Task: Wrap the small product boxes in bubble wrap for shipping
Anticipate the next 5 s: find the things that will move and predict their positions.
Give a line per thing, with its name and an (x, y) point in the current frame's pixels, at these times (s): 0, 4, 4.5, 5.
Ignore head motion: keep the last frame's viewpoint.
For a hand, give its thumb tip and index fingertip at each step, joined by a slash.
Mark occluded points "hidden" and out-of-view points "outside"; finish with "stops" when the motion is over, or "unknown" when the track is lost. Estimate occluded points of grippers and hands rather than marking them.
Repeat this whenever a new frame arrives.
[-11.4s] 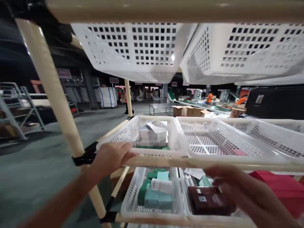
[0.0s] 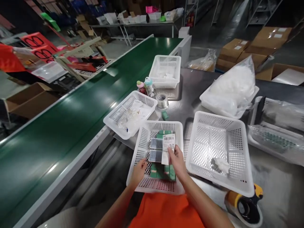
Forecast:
white perforated basket of product boxes: (157, 157) (161, 154) (162, 148) (164, 140)
empty white perforated basket: (219, 151) (246, 163) (220, 160) hidden
white barcode shipping label: (168, 148) (155, 130) stops
left hand: (145, 158)/(146, 157) (138, 167)/(147, 155) unknown
right hand: (168, 146)/(166, 146) (235, 199)/(242, 198) (220, 191)/(222, 191) unknown

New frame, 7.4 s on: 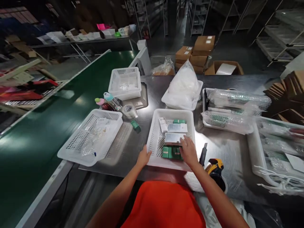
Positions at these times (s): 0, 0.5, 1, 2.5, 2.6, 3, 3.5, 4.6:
white barcode shipping label: (163, 125) (157, 125) (150, 126) (123, 159) (123, 158) (120, 158) (123, 161) (114, 162)
silver and pink product box: (175, 138) (175, 138) (175, 138) (174, 138) (174, 137) (169, 134) (153, 157) (142, 160)
left hand: (150, 151)/(148, 146) (123, 165)/(126, 158) (111, 157)/(116, 155) (129, 154)/(138, 150) (128, 155)/(138, 149) (125, 160)/(136, 148) (128, 163)/(140, 151) (119, 162)/(134, 149)

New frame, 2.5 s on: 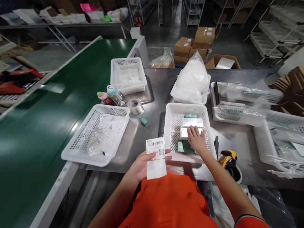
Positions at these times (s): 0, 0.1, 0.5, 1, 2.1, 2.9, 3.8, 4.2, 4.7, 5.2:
white barcode shipping label: (156, 158) (157, 157) (155, 158) (160, 161) (158, 162) (153, 161) (155, 159) (147, 160) (144, 163) (147, 157)
silver and pink product box: (191, 133) (191, 132) (192, 129) (186, 154) (185, 160) hidden (187, 157) (175, 140) (176, 136) (174, 139)
left hand: (158, 153)/(164, 147) (158, 153)/(164, 147) (158, 159)/(163, 146) (161, 162)/(166, 148) (159, 163)/(165, 147) (157, 162)/(166, 148) (159, 161)/(169, 150) (149, 161)/(155, 151) (145, 162)/(149, 150) (150, 159)/(156, 147)
right hand: (191, 140)/(187, 129) (192, 140)/(187, 130) (193, 136)/(197, 127) (191, 145)/(184, 147) (189, 150)/(181, 152) unknown

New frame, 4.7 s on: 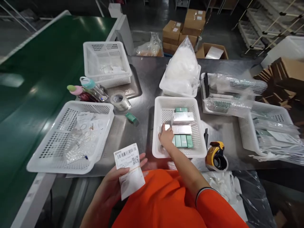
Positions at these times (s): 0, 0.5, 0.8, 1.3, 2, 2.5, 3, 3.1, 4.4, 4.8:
white barcode shipping label: (129, 170) (133, 164) (138, 164) (135, 167) (143, 167) (144, 165) (142, 165) (140, 166) hidden (131, 154)
small green product box: (190, 141) (186, 140) (184, 139) (193, 140) (179, 158) (183, 156) (185, 147) (190, 140) (178, 107) (178, 107)
left hand: (131, 167)/(136, 151) (135, 164)/(143, 149) (140, 164)/(147, 149) (138, 164)/(144, 150) (147, 165)/(151, 152) (146, 166)/(153, 149) (144, 165)/(151, 150) (143, 165)/(150, 151) unknown
right hand: (160, 133)/(165, 123) (182, 136)/(185, 133) (187, 144)/(188, 136) (190, 146)/(194, 134) (182, 160)/(179, 150) (185, 160)/(185, 160) (185, 153)/(189, 147) (187, 148)/(194, 138) (174, 105)/(175, 107) (181, 105)/(177, 105)

